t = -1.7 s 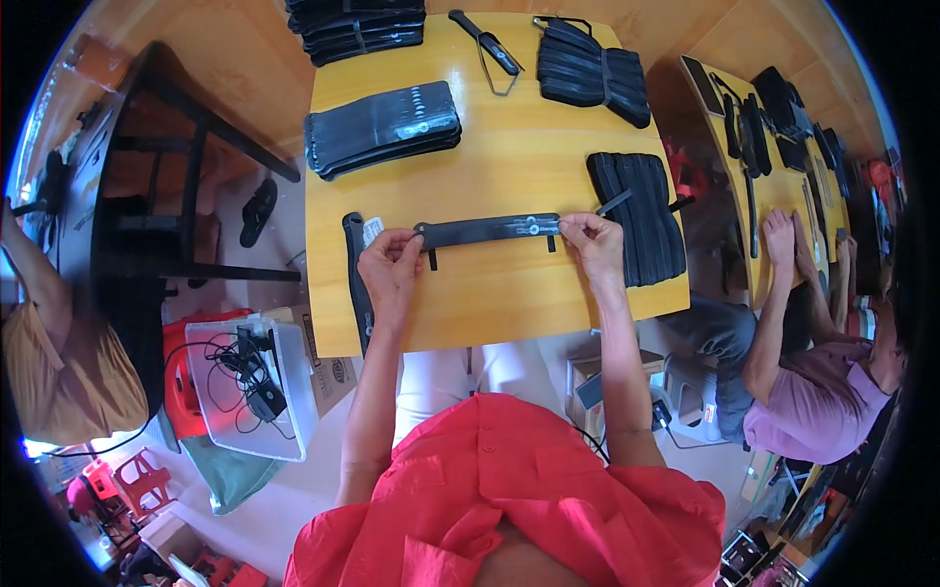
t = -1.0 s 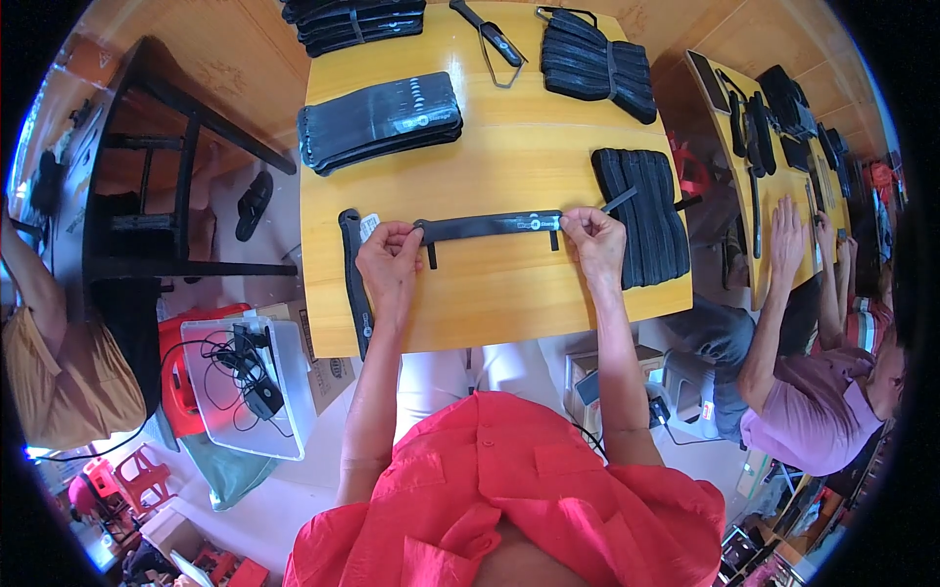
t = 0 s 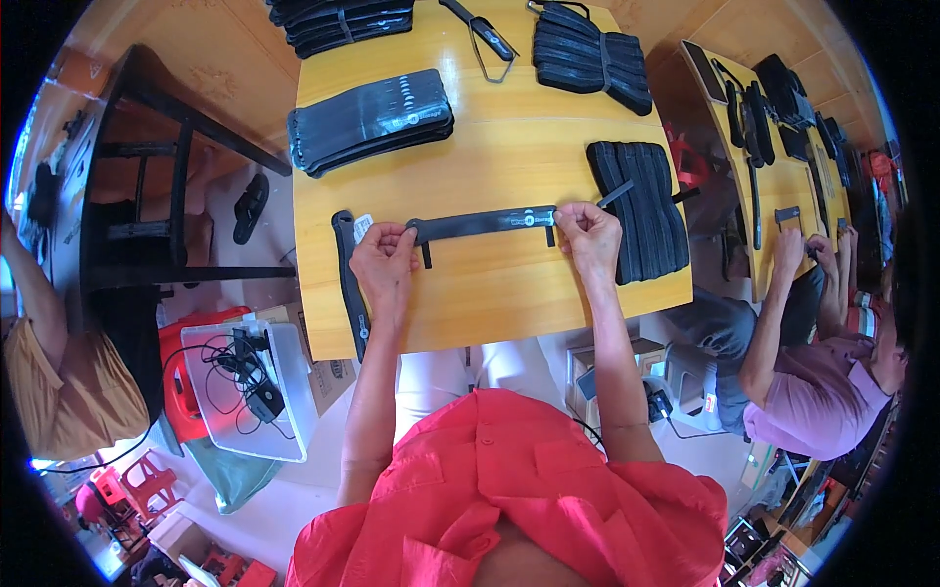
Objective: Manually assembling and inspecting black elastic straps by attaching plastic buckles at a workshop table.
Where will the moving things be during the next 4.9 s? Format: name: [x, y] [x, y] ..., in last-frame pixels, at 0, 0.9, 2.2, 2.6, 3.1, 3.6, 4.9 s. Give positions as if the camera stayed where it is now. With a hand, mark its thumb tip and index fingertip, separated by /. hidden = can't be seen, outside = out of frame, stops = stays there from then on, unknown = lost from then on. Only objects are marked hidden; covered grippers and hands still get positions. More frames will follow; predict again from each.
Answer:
thin stack of black straps: [350, 282] [350, 282] [350, 282] [350, 282] [364, 273] [345, 311] [358, 327]
left hand: [412, 229]/[406, 231] [410, 226]/[405, 229] [461, 281]/[431, 241] [344, 322]/[340, 307] [379, 317]/[376, 305] [400, 355]/[391, 323] [415, 367]/[407, 340]
right hand: [559, 212]/[559, 214] [557, 210]/[561, 212] [504, 256]/[512, 215] [381, 351]/[378, 308] [394, 342]/[389, 314] [432, 382]/[422, 375] [446, 379]/[431, 369]

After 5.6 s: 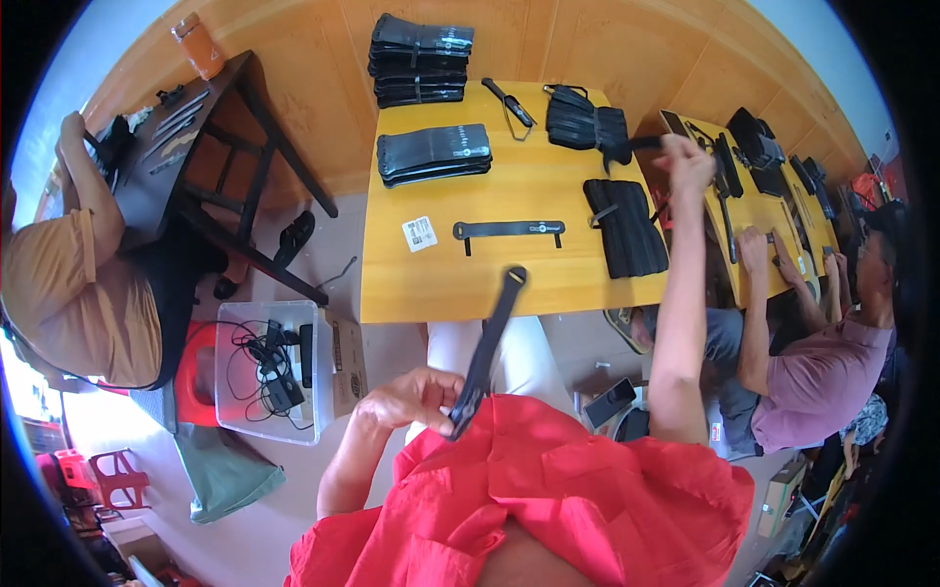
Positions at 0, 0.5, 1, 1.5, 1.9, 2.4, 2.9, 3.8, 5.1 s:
thin stack of black straps: [486, 349] [404, 276] stops
black strap with white logo: [634, 144] [587, 204] [576, 265] [549, 301] [532, 270] [516, 236] stops
left hand: [453, 424]/[468, 397] [421, 320]/[420, 311] [423, 319]/[410, 303] [513, 339]/[517, 323] [482, 299]/[482, 300] [456, 245]/[457, 247] [452, 244]/[451, 244] stops
right hand: [668, 143]/[665, 140] [656, 203]/[648, 193] [609, 266]/[607, 248] [571, 287]/[568, 276] [581, 264]/[581, 255] [571, 238]/[571, 238] stops

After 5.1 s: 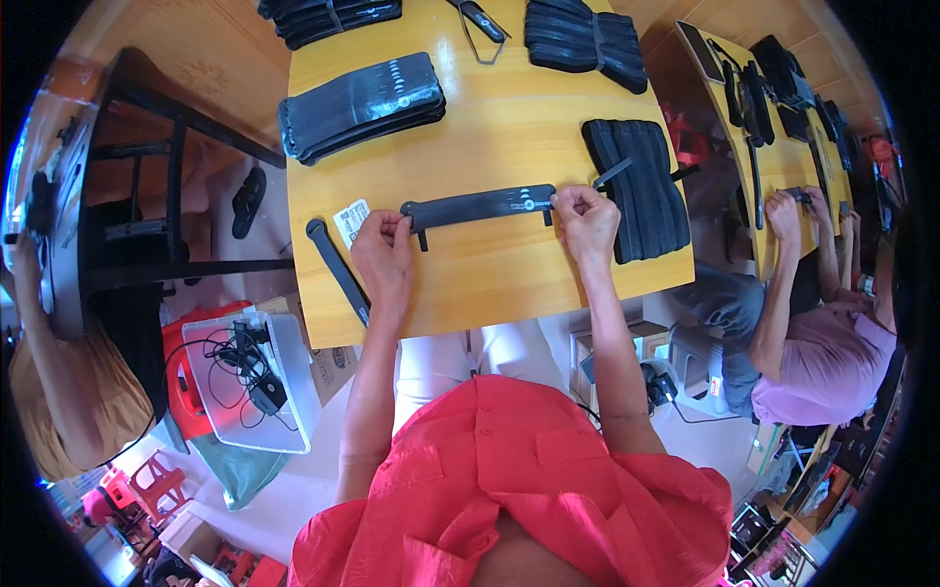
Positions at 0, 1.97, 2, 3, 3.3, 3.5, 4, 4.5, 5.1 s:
thin stack of black straps: [341, 273] [346, 268] [343, 268] [360, 316] [365, 319] [363, 322] [406, 320] [412, 330] [498, 402]
left hand: [404, 218]/[400, 219] [330, 339]/[338, 327] [335, 342]/[344, 331] [432, 362]/[423, 340] [438, 363]/[431, 344] [441, 363]/[432, 345] [469, 396]/[461, 369] [461, 393]/[463, 361] [463, 469]/[474, 446]
right hand: [556, 194]/[557, 199] [396, 330]/[378, 306] [395, 327]/[377, 306] [479, 381]/[467, 376] [482, 389]/[474, 386] [483, 389]/[474, 387] [491, 361]/[486, 357] [485, 390]/[473, 382] [694, 220]/[684, 216]

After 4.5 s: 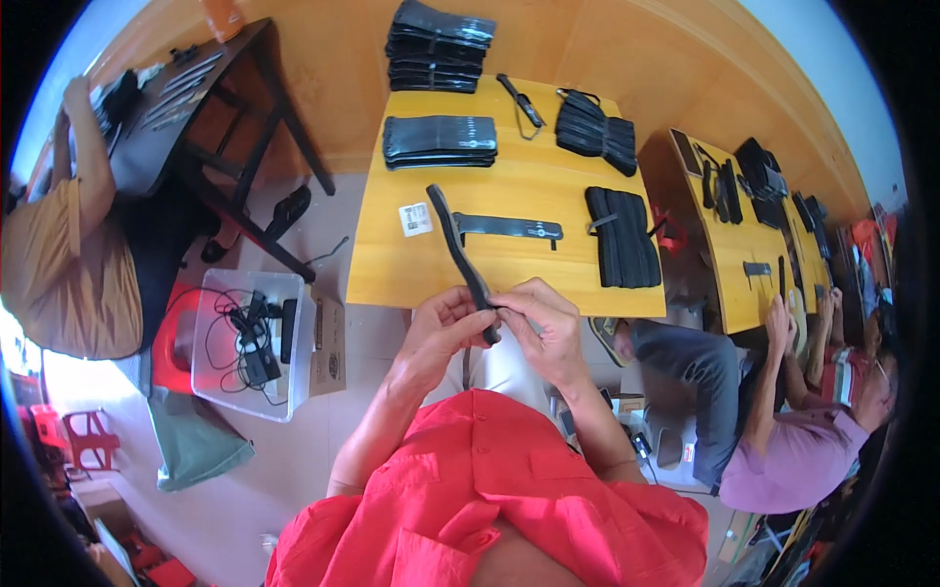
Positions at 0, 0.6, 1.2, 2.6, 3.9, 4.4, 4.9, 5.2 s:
thin stack of black straps: [463, 261] [510, 341] [394, 262] [404, 246] stops
black strap with white logo: hidden [602, 267] [660, 221] [508, 274] [505, 243] [520, 233] [548, 219] [582, 204]
left hand: [488, 313]/[491, 298] [469, 407]/[479, 396] [404, 312]/[413, 305] [449, 272]/[450, 272] [445, 238]/[444, 237] [512, 217]/[510, 213] [540, 190]/[542, 187] [600, 179]/[608, 175]
right hand: [507, 313]/[502, 297] [651, 218]/[644, 217] [682, 210]/[672, 203] [567, 269]/[565, 266] [553, 254]/[556, 238] [469, 282]/[471, 261] [462, 271]/[467, 243] [464, 270]/[476, 228]

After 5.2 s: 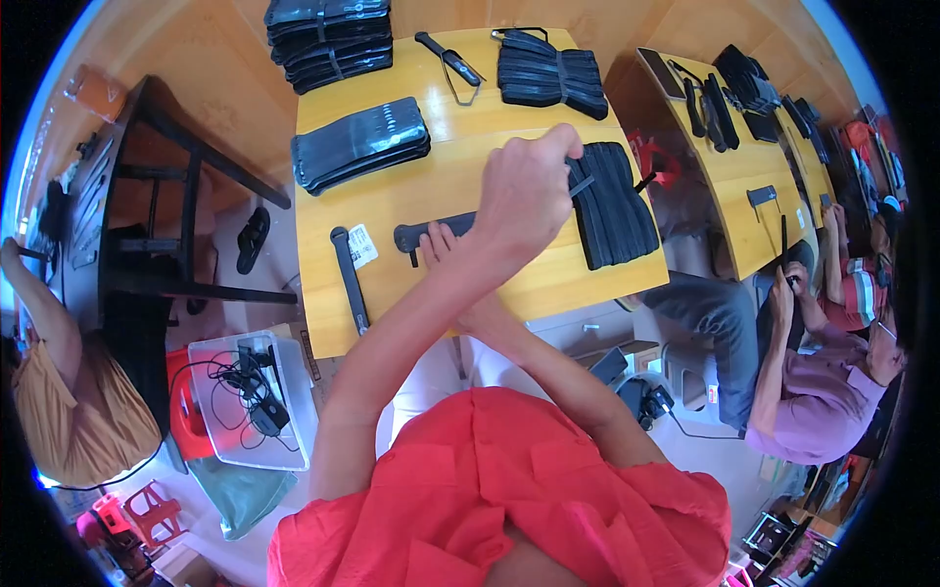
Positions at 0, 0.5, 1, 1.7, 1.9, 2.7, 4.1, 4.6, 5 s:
black strap with white logo: [537, 209] [662, 179] [403, 283] [459, 308] [467, 285] [467, 237] stops
left hand: [558, 161]/[569, 153] [566, 124]/[571, 101] [352, 275]/[351, 255] [389, 312]/[391, 297] [398, 292]/[398, 281] [399, 253]/[397, 248] stops
right hand: [424, 289]/[425, 238] [425, 282]/[434, 234] [470, 264]/[484, 221] [529, 292]/[526, 304] [537, 268]/[536, 273] [537, 224]/[535, 225] stops

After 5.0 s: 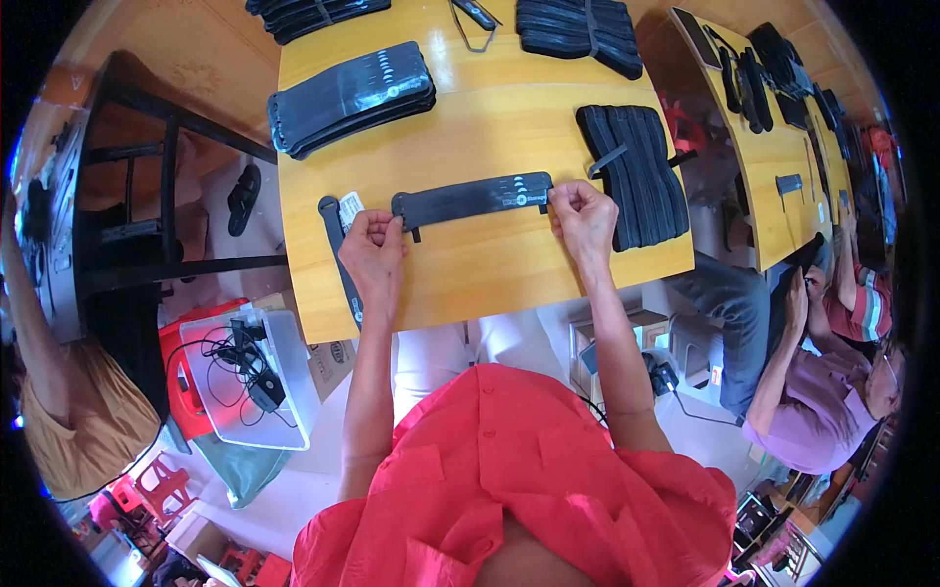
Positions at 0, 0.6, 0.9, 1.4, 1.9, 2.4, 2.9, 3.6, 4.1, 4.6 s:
thin stack of black straps: [339, 257] [339, 257] [339, 257] [339, 257] [352, 255] [365, 283] [340, 330] [342, 337] [342, 329] [357, 321]
left hand: [396, 217]/[393, 219] [400, 211]/[393, 211] [398, 204]/[391, 204] outside/[623, 547] unknown
right hand: [553, 188]/[553, 197] [556, 182]/[559, 187] [555, 172]/[555, 176] [510, 194]/[510, 187] [355, 323]/[362, 273] [405, 340]/[388, 298] [451, 391]/[439, 377] [465, 404]/[457, 404] [459, 392]/[452, 394] [455, 369]/[452, 372]

